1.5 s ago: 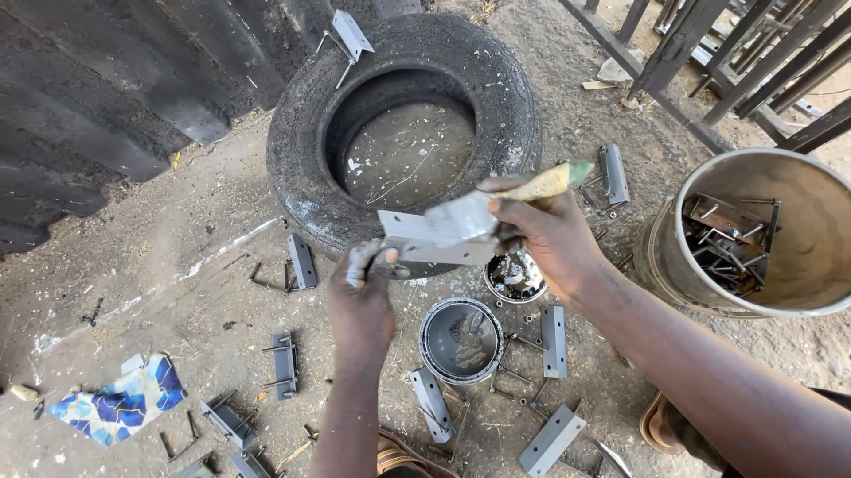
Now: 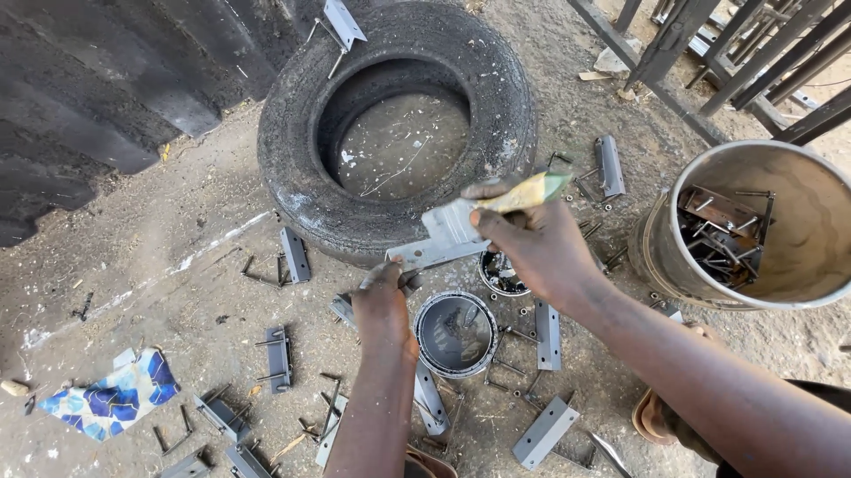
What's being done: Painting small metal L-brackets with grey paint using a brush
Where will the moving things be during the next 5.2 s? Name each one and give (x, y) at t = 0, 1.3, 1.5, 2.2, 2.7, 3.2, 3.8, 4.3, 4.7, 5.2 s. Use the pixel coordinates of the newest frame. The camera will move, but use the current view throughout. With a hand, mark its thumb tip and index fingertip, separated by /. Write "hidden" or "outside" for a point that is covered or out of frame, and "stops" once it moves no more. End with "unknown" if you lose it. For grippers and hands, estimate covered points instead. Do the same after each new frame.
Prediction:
grey metal L-bracket: (436, 250) (449, 235) (425, 242) (445, 266) (435, 267) (438, 284) (425, 265) (414, 236) (433, 234) (399, 274)
paintbrush with green-tipped handle: (492, 206) (519, 227) (474, 242) (607, 170) (596, 185) (572, 194) (569, 193) (558, 318) (520, 361) (553, 317)
left hand: (398, 268)/(406, 261) (404, 255)/(412, 252) (405, 252)/(412, 251) (388, 245)/(388, 242) (403, 266)/(402, 258) (418, 279)/(422, 275) (379, 305)/(380, 303) (373, 285)/(379, 282) (371, 271)/(380, 266) (359, 282)/(349, 269)
right hand: (483, 219)/(474, 198) (509, 237)/(497, 221) (479, 253)/(467, 242) (579, 167)/(598, 197) (575, 183)/(580, 205) (559, 207)/(551, 200) (553, 202)/(551, 193) (533, 305)/(542, 311) (503, 346)/(511, 354) (537, 292)/(541, 300)

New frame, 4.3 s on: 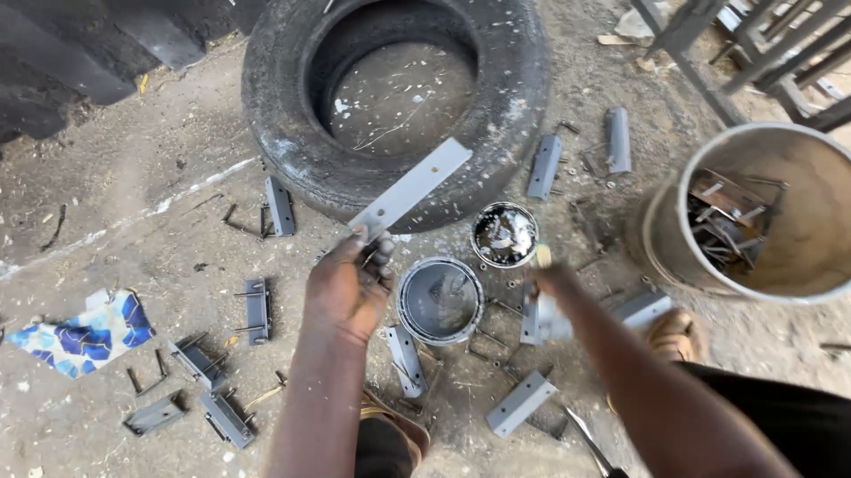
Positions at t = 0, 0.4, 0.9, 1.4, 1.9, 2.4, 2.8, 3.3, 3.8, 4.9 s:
grey metal L-bracket: (410, 187) (431, 187) (389, 227) (393, 233) (394, 282) (377, 332) (371, 280) (353, 167) (327, 151) (381, 158)
paintbrush with green-tipped handle: (548, 289) (504, 328) (543, 288) (661, 154) (640, 152) (614, 161) (602, 149) (466, 253) (439, 287) (432, 312)
left hand: (361, 237)/(368, 234) (360, 221)/(370, 217) (345, 232)/(336, 218) (387, 256)/(388, 245) (351, 264)/(350, 257) (360, 332)/(347, 333) (353, 312)/(344, 318) (326, 225)/(336, 221) (298, 212)/(306, 200) (348, 209)/(352, 195)
right hand: (525, 274)/(533, 281) (489, 313)/(496, 320) (531, 262)/(534, 271) (610, 121)/(617, 138) (598, 122)/(607, 139) (577, 126)/(580, 140) (612, 97)/(569, 136) (451, 265)/(458, 259) (438, 297)/(462, 297) (428, 325)/(444, 317)

